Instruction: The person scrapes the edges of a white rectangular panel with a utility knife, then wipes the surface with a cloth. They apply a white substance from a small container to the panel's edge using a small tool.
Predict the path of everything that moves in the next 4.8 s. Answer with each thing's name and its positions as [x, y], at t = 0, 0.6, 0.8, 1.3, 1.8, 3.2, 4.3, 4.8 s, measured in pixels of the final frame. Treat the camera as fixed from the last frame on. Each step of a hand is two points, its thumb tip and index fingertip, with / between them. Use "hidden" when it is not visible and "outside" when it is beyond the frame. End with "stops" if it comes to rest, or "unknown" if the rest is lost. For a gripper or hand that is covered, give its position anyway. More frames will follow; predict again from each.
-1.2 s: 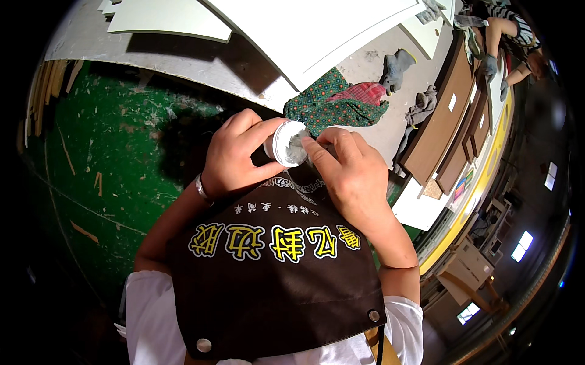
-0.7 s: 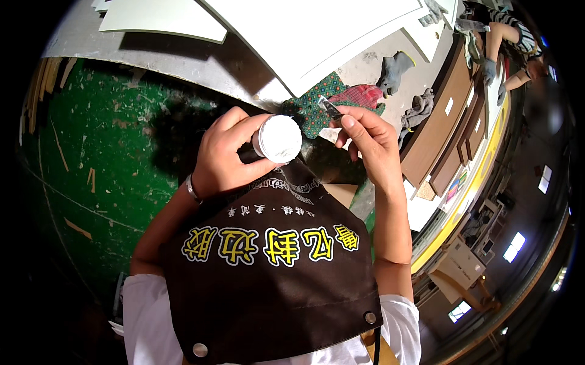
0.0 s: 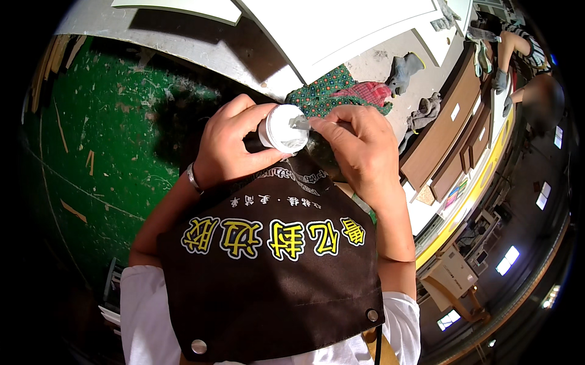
small metal blade: [303, 123] [331, 92] [329, 78] [327, 69] [325, 74] [320, 99] [322, 99] [327, 71]
right hand: [331, 141]/[319, 123] [349, 105]/[345, 88] [349, 91]/[346, 76] [347, 82]/[339, 66] [346, 84]/[338, 68] [346, 112]/[336, 93] [347, 116]/[339, 98] [352, 87]/[340, 71]

